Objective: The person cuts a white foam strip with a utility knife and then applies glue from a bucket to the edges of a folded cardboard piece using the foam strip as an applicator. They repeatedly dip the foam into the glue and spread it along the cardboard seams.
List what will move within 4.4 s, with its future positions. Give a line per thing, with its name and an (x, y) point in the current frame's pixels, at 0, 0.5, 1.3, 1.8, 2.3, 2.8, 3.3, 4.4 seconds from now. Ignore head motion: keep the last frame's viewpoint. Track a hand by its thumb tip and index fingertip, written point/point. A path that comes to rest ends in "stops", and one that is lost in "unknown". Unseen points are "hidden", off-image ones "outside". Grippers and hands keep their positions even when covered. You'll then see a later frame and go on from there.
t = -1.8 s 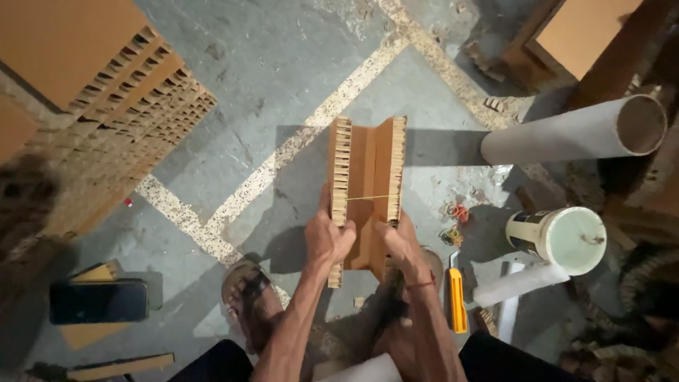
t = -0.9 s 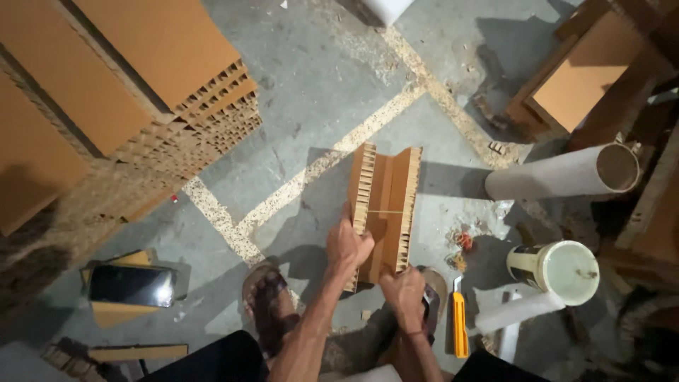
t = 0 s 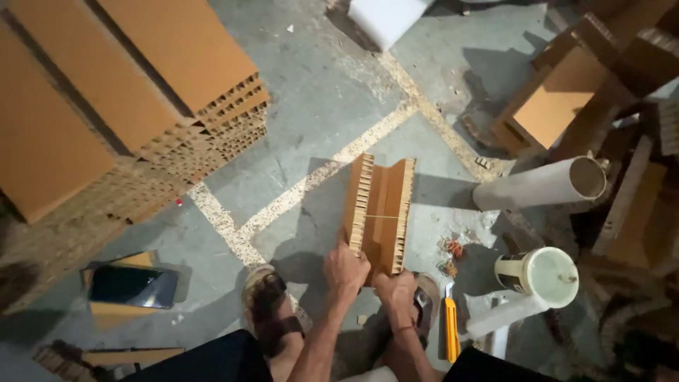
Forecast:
folded cardboard channel with rubber band: (380, 220) (386, 221) outside stops
flat three-panel grooved cardboard sheet: (95, 74) (95, 74) (95, 74) (95, 74) (95, 74) (87, 67) (214, 110) (351, 206)
left hand: (360, 250)/(342, 229) (361, 247)/(323, 223) (331, 238)/(309, 225) outside/(523, 346) (526, 375)/(546, 302) (265, 61)/(177, 15) (350, 153)/(289, 88) (335, 245)/(328, 210)
right hand: (381, 268)/(383, 273) (384, 270)/(383, 265) outside outside (487, 344)/(503, 323) (367, 330)/(368, 306) (416, 277)/(405, 253) (376, 255)/(391, 229)

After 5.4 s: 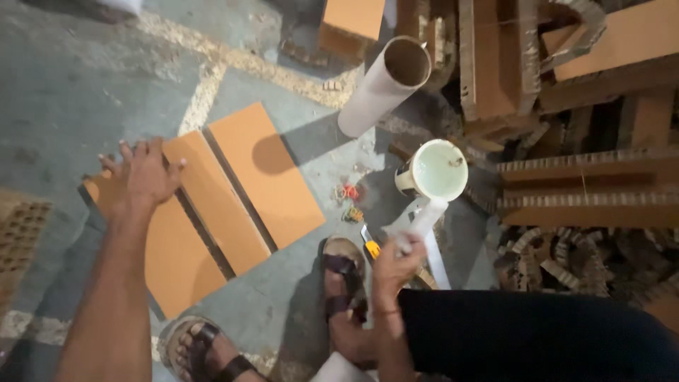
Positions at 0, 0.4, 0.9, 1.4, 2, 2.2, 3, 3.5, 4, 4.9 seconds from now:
white foam strip: (420, 226) (424, 234) (337, 221) (296, 224) (274, 229) (258, 229) (276, 237) (317, 247) (306, 258) (302, 262)
left hand: (181, 164)/(158, 142) (182, 158)/(163, 144) (302, 226)/(299, 207) (296, 241)/(287, 229) (276, 244)/(264, 237) (267, 242)/(249, 232) (278, 231)/(282, 230) (317, 246)/(321, 243) (308, 251)/(323, 256) (301, 252)/(316, 264)
right hand: (391, 236)/(399, 230) (399, 247)/(404, 239) (335, 249)/(344, 248) (313, 224)/(317, 210) (350, 209)/(347, 206) (351, 205)/(351, 200) (506, 214)/(495, 215) (383, 229)/(382, 224) (341, 231)/(341, 223) (337, 232)/(338, 224)

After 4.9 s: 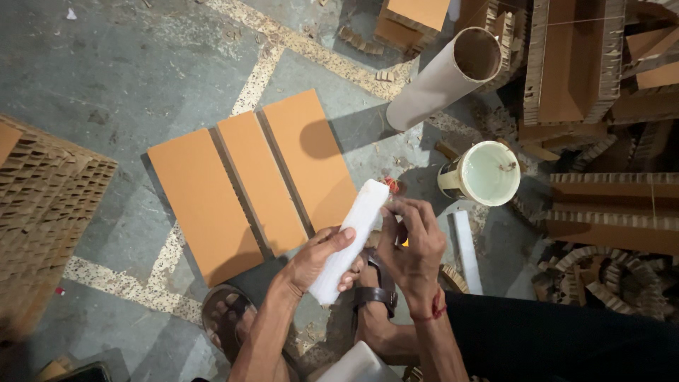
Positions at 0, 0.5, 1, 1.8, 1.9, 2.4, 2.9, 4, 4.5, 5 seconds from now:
white foam strip: (350, 241) (337, 240) (331, 244) (338, 247) (340, 245) (337, 230) (322, 229) (328, 231) (316, 221) (317, 221)
left hand: (349, 231)/(361, 245) (324, 217)/(348, 249) (322, 215)/(348, 256) (336, 223)/(354, 252) (334, 223)/(355, 250) (343, 224)/(349, 216) (325, 219)/(341, 210) (332, 224)/(346, 222) (316, 213)/(331, 208) (306, 205)/(338, 206)
right hand: (388, 214)/(392, 206) (420, 206)/(410, 212) (374, 218)/(377, 203) (374, 212)/(371, 207) (377, 212)/(372, 211) (368, 199)/(369, 192) (394, 195)/(412, 180) (361, 204)/(360, 199) (399, 198)/(391, 196) (412, 204)/(411, 207)

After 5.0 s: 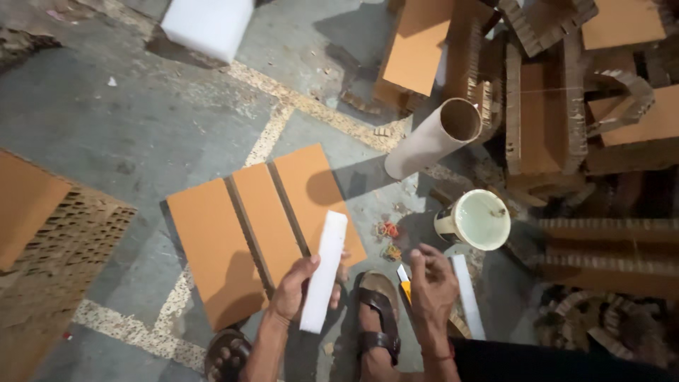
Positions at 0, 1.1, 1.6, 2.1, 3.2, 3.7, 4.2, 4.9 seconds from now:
white foam strip: (324, 271) (326, 273) (332, 272) (335, 245) (347, 191) (355, 189) stops
yellow utility knife: (406, 289) (406, 289) (406, 289) (416, 300) (395, 214) (385, 174) (379, 170) (374, 175)
left hand: (313, 255)/(344, 255) (317, 261)/(340, 266) (335, 271)/(332, 259) (332, 251)/(334, 232) (359, 204)/(353, 178) (364, 196)/(363, 178) stops
right hand: (415, 253)/(414, 255) (384, 270)/(387, 265) (512, 332)/(521, 317) (422, 325)/(425, 304) (390, 251)/(389, 241) (384, 206)/(388, 190) (379, 199)/(380, 187) (377, 203)/(375, 192)

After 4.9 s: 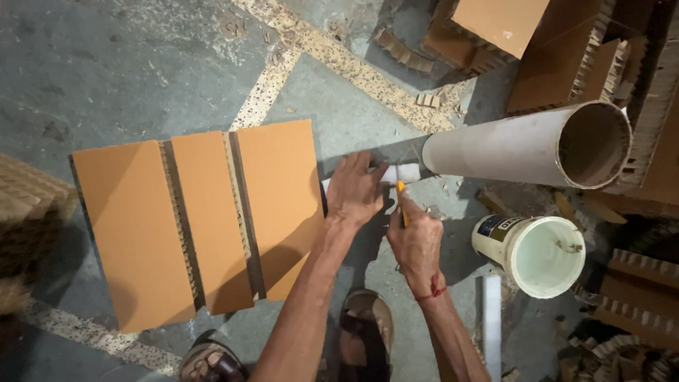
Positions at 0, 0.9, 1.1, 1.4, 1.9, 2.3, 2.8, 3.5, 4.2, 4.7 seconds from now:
yellow utility knife: (402, 202) (410, 213) (421, 209) (416, 184) (387, 170) (387, 165) (429, 213) (393, 207) (386, 205) (392, 228)
right hand: (398, 208)/(399, 190) (406, 218)/(418, 198) (408, 209)/(422, 190) (405, 186)/(415, 158) (404, 179)/(388, 136) (403, 175)/(394, 136) (432, 221)/(443, 194) (398, 211)/(404, 191) (392, 210)/(392, 191) (401, 230)/(407, 208)

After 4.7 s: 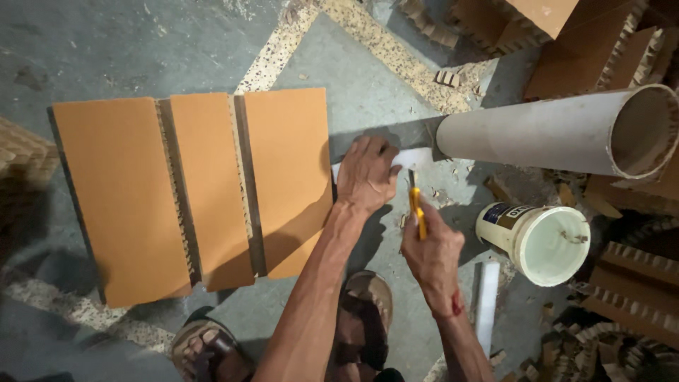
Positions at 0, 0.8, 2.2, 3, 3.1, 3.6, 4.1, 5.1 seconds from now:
yellow utility knife: (418, 210) (421, 209) (418, 192) (410, 186) (409, 187) (408, 206) (411, 217) (415, 199)
right hand: (414, 213)/(423, 190) (435, 221)/(415, 227) (414, 207)/(419, 208) (408, 201)/(414, 207) (406, 202)/(413, 207) (406, 226)/(412, 228) (407, 241)/(415, 243) (411, 214)/(419, 222)

